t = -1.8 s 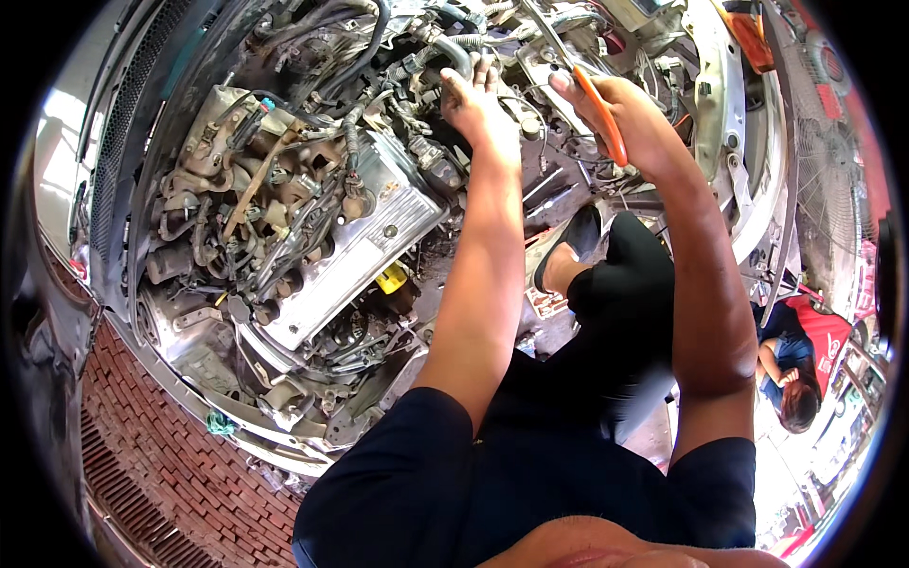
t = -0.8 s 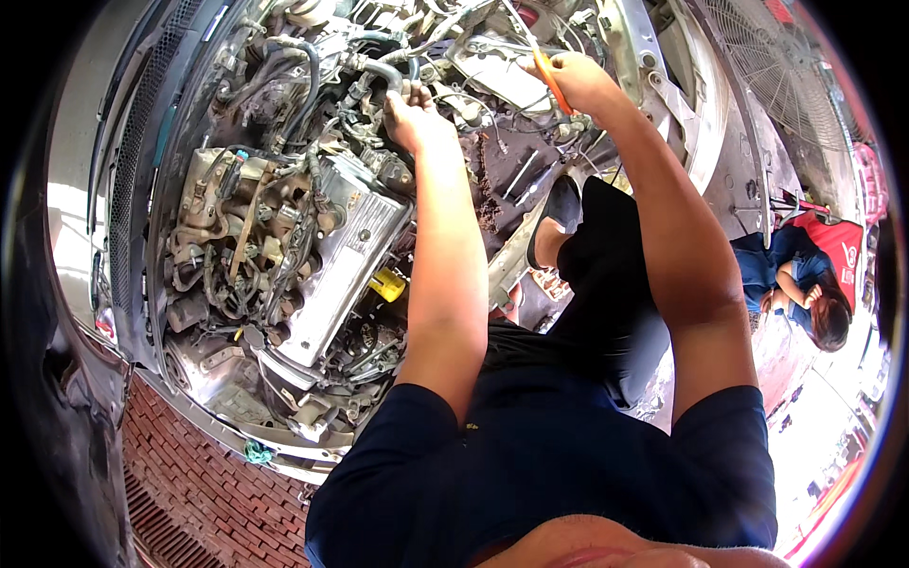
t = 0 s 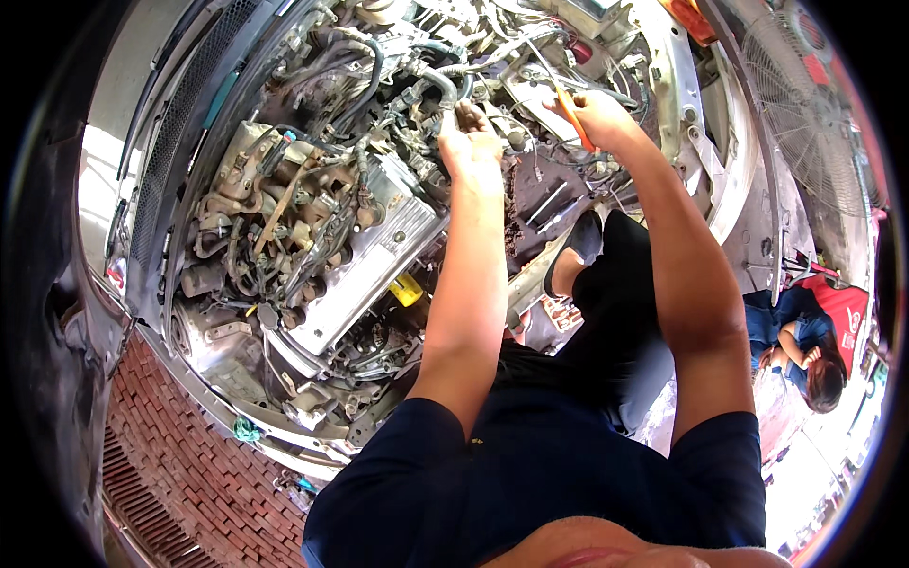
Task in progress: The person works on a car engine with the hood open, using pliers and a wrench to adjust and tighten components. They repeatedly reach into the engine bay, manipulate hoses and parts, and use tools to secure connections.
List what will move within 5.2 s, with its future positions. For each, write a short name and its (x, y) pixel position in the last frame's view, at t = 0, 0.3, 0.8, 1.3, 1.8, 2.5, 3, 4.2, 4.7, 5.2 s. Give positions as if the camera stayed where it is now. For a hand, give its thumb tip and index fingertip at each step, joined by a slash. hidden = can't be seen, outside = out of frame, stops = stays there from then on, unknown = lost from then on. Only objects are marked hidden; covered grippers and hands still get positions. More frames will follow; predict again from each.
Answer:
orange-handled long-nose pliers: (561, 95) (558, 97) (426, 218) (281, 262) (304, 249) (306, 241) stops
left hand: (442, 112)/(454, 105) (451, 123)/(460, 110) (443, 296)/(444, 246) (310, 289)/(290, 277) (291, 250)/(269, 237) (385, 299)/(406, 267) (392, 304)/(413, 268) (391, 308)/(408, 271) (389, 310)/(407, 272) (393, 297)/(402, 278)
right hand: (545, 104)/(579, 139) (543, 107)/(575, 125) (451, 248)/(449, 219) (432, 295)/(436, 261) (446, 317)/(448, 282) (472, 146)/(487, 134) (422, 57)/(419, 59) (406, 85)/(413, 115) (408, 74)/(417, 90) (401, 62)/(395, 73)

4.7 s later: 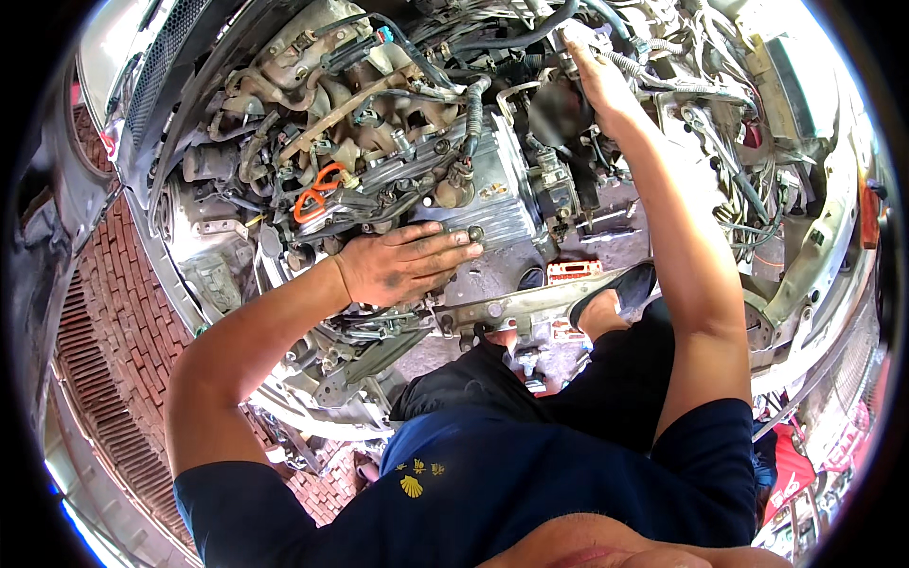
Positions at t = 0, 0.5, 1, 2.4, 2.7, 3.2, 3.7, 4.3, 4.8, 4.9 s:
left hand: (415, 292)/(456, 261) (428, 284)/(447, 267) (430, 284)/(450, 267) (438, 280)/(454, 270) (437, 281)/(453, 272) (439, 282)/(456, 273) (433, 281)/(443, 277) (429, 281)/(446, 266) stops
right hand: (568, 33)/(564, 54) (568, 16)/(551, 22) (569, 19)/(560, 32) (575, 29)/(567, 50) (584, 32)/(569, 53) (595, 33)/(574, 56) (593, 39)/(571, 49) (590, 62)/(576, 54) (563, 123)/(555, 77) (557, 122)/(550, 75)

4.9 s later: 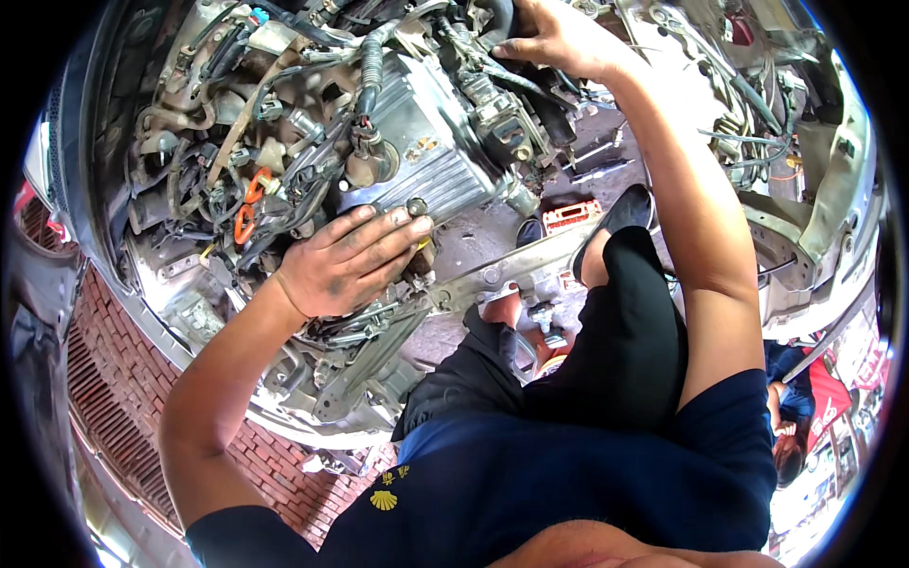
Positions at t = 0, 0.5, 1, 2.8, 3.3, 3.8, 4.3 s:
curved gray rubber hose: (500, 16) (500, 16) (500, 16) (492, 32) (498, 20) (510, 43) hidden
right hand: (497, 49)/outside (494, 46)/(484, 21) (503, 45)/(483, 7) (466, 12)/outside outside (523, 11)/outside (469, 30)/(484, 20)

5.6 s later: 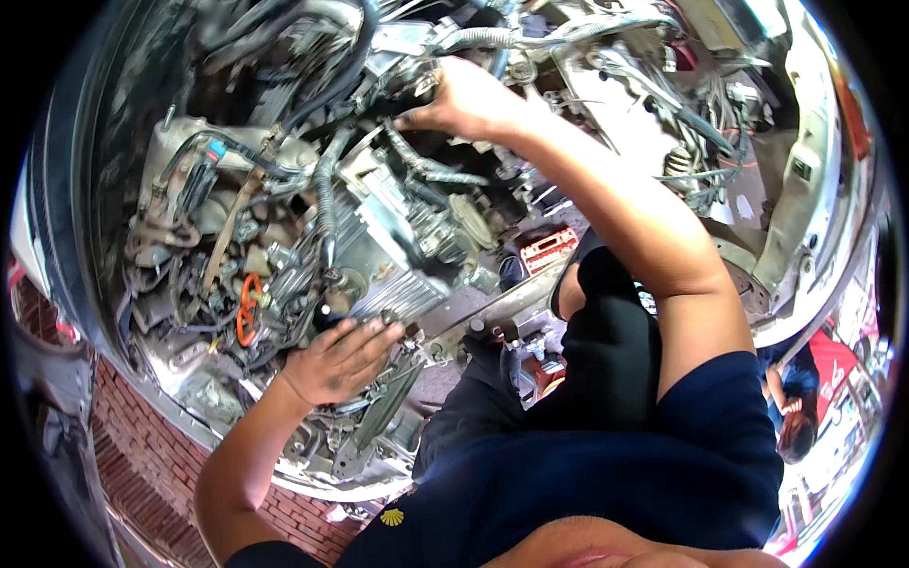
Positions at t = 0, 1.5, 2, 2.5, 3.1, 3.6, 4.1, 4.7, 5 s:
left hand: (376, 358)/(384, 347) (380, 355)/(389, 345) (376, 359)/(387, 347) (378, 360)/(387, 346) (379, 359)/(388, 347) (375, 359)/(382, 350) (373, 363)/(381, 349) (379, 360)/(391, 344) (370, 405)/(375, 374)
right hand: (399, 124)/(437, 107) (405, 122)/(408, 99) (397, 123)/(418, 105) (399, 116)/(413, 96) (407, 117)/(421, 104) (409, 120)/(403, 93) (409, 109)/(425, 90) (407, 117)/(401, 99) (414, 109)/(393, 73)

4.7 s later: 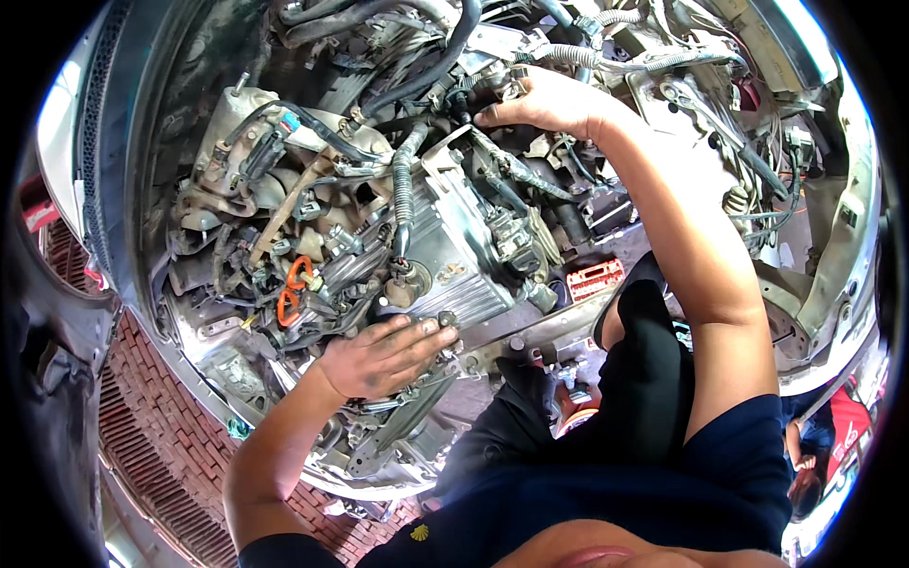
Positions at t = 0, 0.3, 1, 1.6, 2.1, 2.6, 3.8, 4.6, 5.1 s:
left hand: (421, 361)/(437, 346) (412, 403)/(423, 372) (426, 93)/(417, 91) (424, 63)/(426, 72) (435, 101)/(439, 84) (423, 100)/(428, 88) (450, 69)/(457, 66) (444, 93)/(456, 82) (435, 95)/(452, 76)
right hand: (483, 122)/(475, 104) (490, 114)/(470, 78) (487, 118)/(467, 68) (490, 112)/(479, 89) (501, 83)/(484, 82) (488, 96)/(467, 86) (493, 114)/(486, 106) (492, 106)/(482, 105) (492, 106)/(485, 102)

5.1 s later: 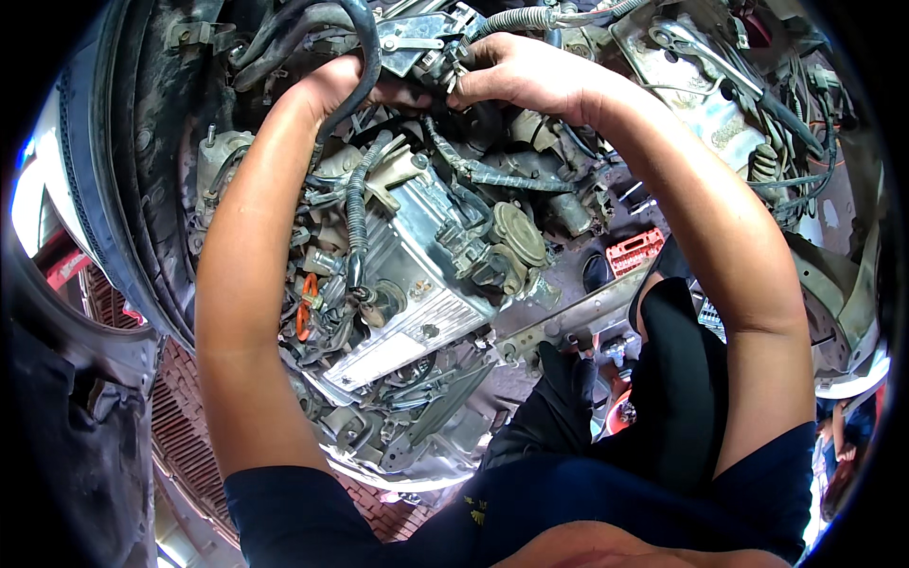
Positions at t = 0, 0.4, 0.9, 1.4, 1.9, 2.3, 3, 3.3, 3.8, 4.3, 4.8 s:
left hand: (406, 95)/(423, 69) (402, 99)/(426, 70) (405, 102)/(423, 75) (381, 87)/(379, 82) (394, 345)/(401, 323) (428, 365)/(445, 344) (429, 362)/(440, 343) (425, 371)/(433, 342) (430, 364)/(442, 341) (440, 356)/(444, 336) (448, 353)/(449, 324)
right hand: (453, 98)/(453, 93) (454, 97)/(453, 95) (448, 91)/(448, 90) (448, 66)/(451, 75) (497, 171)/(475, 143) (534, 76)/(508, 71) (452, 84)/(491, 60) (438, 95)/(481, 72) (456, 96)/(505, 80) (480, 75)/(533, 67) (486, 142)/(550, 122)

